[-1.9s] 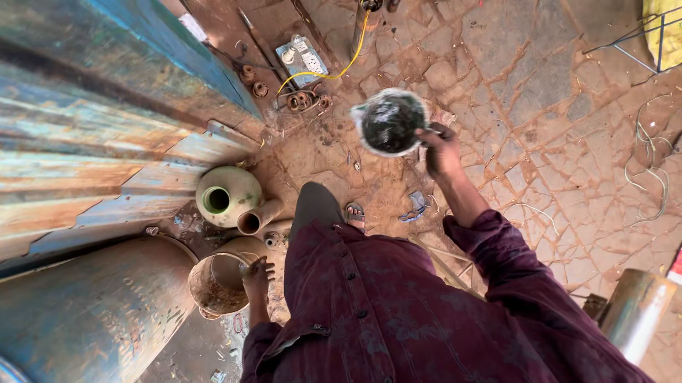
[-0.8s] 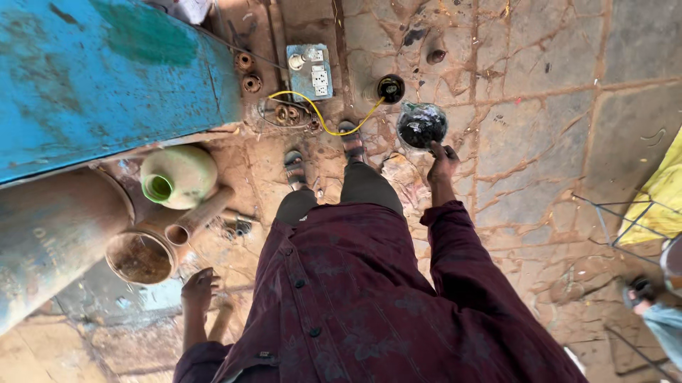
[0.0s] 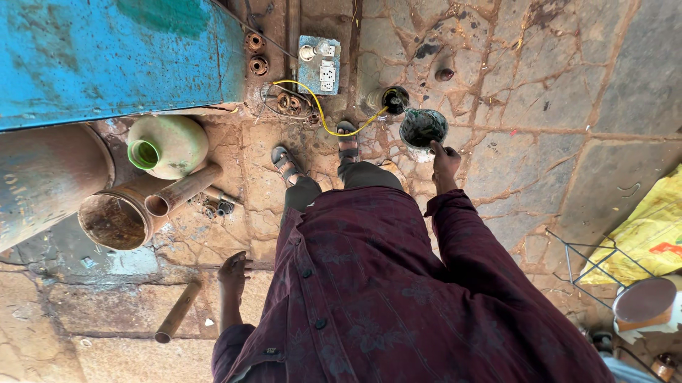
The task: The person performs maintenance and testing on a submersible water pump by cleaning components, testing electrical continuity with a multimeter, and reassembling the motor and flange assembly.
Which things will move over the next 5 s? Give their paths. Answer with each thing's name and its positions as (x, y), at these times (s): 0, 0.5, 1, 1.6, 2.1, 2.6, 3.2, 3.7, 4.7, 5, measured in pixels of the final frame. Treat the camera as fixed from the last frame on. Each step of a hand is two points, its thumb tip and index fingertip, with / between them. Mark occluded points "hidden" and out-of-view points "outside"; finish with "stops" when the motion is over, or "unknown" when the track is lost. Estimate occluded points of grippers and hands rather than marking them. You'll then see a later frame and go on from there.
stained plastic mug: (423, 130) (423, 119) (419, 111) (419, 109) (422, 106) (417, 97) stops
left hand: (244, 255)/(246, 252) (251, 253)/(254, 250) (258, 258)/(259, 253) (262, 262)/(263, 258) (260, 250)/(262, 246) (260, 232)/(262, 228) (262, 232)/(264, 228) (268, 233)/(269, 230) stops
right hand: (432, 138)/(434, 146) (431, 127)/(434, 136) (428, 118)/(432, 128) (423, 114)/(429, 125) (427, 114)/(432, 124) (423, 103)/(428, 117) stops

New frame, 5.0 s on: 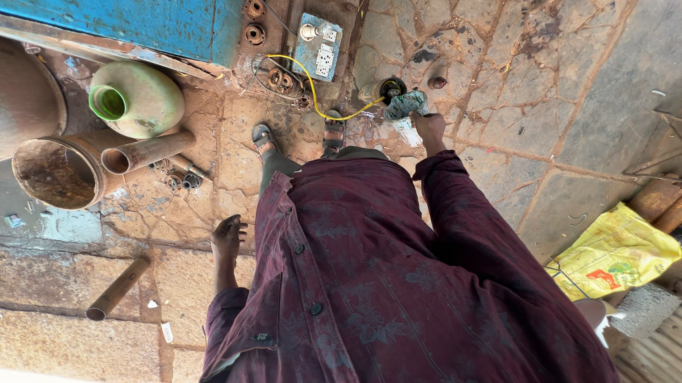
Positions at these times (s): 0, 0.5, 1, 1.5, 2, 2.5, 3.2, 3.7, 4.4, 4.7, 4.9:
stained plastic mug: (407, 106) (408, 106) (408, 107) (417, 123) (417, 124) (401, 113) (365, 131) (383, 131) (462, 191) (477, 190) (488, 191)
left hand: (238, 219)/(239, 216) (239, 218)/(241, 215) (239, 217)/(240, 214) (243, 210)/(244, 207) (241, 211)/(243, 207) (346, 150)/(349, 129) (348, 129)/(342, 122) (263, 177)/(257, 181) (252, 194)/(252, 190) (268, 215)/(267, 213) (276, 226)/(277, 224)
right hand: (410, 112)/(415, 125) (410, 111)/(416, 123) (411, 116)/(420, 128) (423, 136)/(426, 139) (427, 140)/(429, 142) (424, 136)/(427, 132) (389, 149)/(388, 141) (404, 153)/(406, 150) (462, 205)/(459, 206) (478, 206)/(475, 206) (489, 206)/(486, 206)

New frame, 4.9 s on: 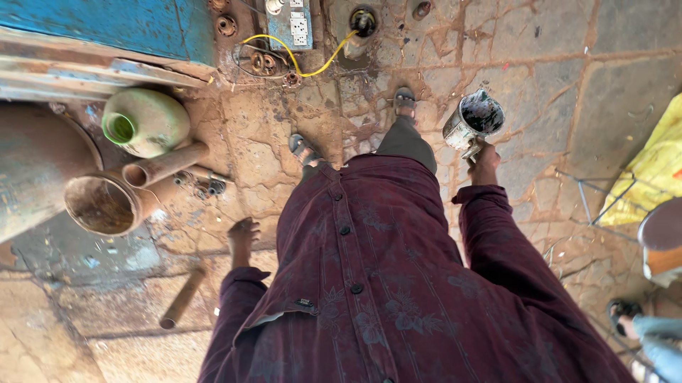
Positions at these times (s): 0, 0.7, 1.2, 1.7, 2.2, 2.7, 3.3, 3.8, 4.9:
stained plastic mug: (475, 118) (499, 100) (489, 105) (489, 99) (487, 101) (486, 104) (485, 105) (476, 105) (400, 48)
left hand: (251, 214)/(255, 212) (274, 195)/(273, 194) (289, 178)/(288, 178) (298, 184)/(298, 184) (298, 184)/(298, 185) (300, 183)/(300, 183) (299, 184)/(299, 185) (297, 187)/(297, 187) (287, 166)/(283, 160)
right hand: (478, 135)/(477, 136) (494, 117)/(489, 119) (490, 122)/(484, 126) (492, 117)/(486, 120) (490, 118)/(485, 123) (490, 121)/(486, 124) (487, 121)/(485, 125) (482, 122)/(482, 122) (421, 65)/(421, 69)

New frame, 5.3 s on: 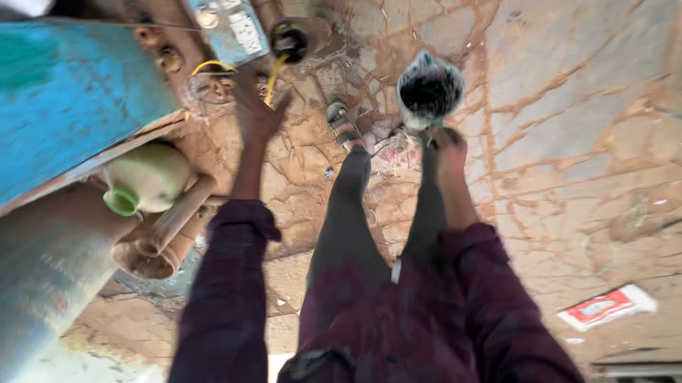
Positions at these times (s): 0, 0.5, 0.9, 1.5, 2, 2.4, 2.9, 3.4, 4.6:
stained plastic mug: (429, 91) (441, 124) (444, 120) (438, 116) (443, 112) (444, 111) (444, 111) (445, 107) (433, 95)
cylindrical submersible pump motor: (299, 38) (258, 23) (251, 42) (272, 39) (279, 37) (286, 30) (285, 26) (265, 41) (141, 188)
yellow motor cable: (271, 85) (271, 85) (271, 85) (271, 85) (271, 85) (271, 85) (271, 85) (271, 85) (293, 119)
left hand: (292, 95)/(246, 63) (271, 40)/outside (247, 48)/(203, 32) (251, 30)/(223, 31) (254, 32)/(227, 35) (263, 23)/(230, 21) (284, 47)/(285, 6) (304, 50)/(303, 15) (344, 148)/(341, 146)
right hand: (439, 129)/(434, 129) (436, 154)/(435, 153) (439, 150)/(438, 147) (436, 144)/(435, 144) (441, 141)/(440, 139) (442, 142)/(441, 140) (443, 141)/(442, 143) (443, 137)/(442, 137) (436, 126)/(436, 127)

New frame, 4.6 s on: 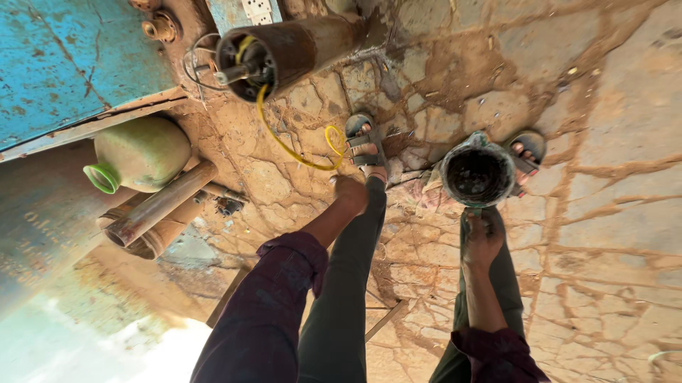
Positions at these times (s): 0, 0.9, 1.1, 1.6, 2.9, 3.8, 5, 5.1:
stained plastic mug: (477, 174) (419, 203) (387, 178) (350, 69) outside (330, 6) (178, 182) (152, 178)
yellow motor cable: (304, 162) (398, 89) stops
left hand: (357, 204)/(354, 199) (188, 262)/(212, 246) (195, 325)/(207, 315) (234, 346)/(244, 335) (260, 341)/(271, 328) (258, 349)/(269, 337) outside/(304, 377) outside/(304, 382)
right hand: (473, 214)/(473, 215) (396, 328)/(407, 312) (357, 306)/(375, 297) (283, 194)/(321, 171) (249, 65)/(279, 41) (236, 71)/(254, 36) (116, 248)/(133, 233) (112, 243)/(125, 231)

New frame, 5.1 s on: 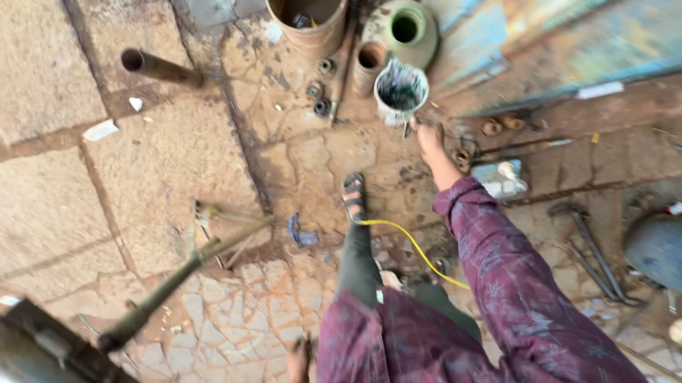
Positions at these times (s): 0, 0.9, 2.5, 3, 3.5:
stained plastic mug: (402, 91) (383, 90) hidden hidden hidden
yellow motor cable: (418, 250) (432, 298) (494, 270) (519, 273) (544, 245)
left hand: (311, 329)/(316, 330) (312, 287)/(310, 293) outside outside outside
right hand: (407, 115)/(413, 125) (382, 229)/(383, 225) outside outside outside

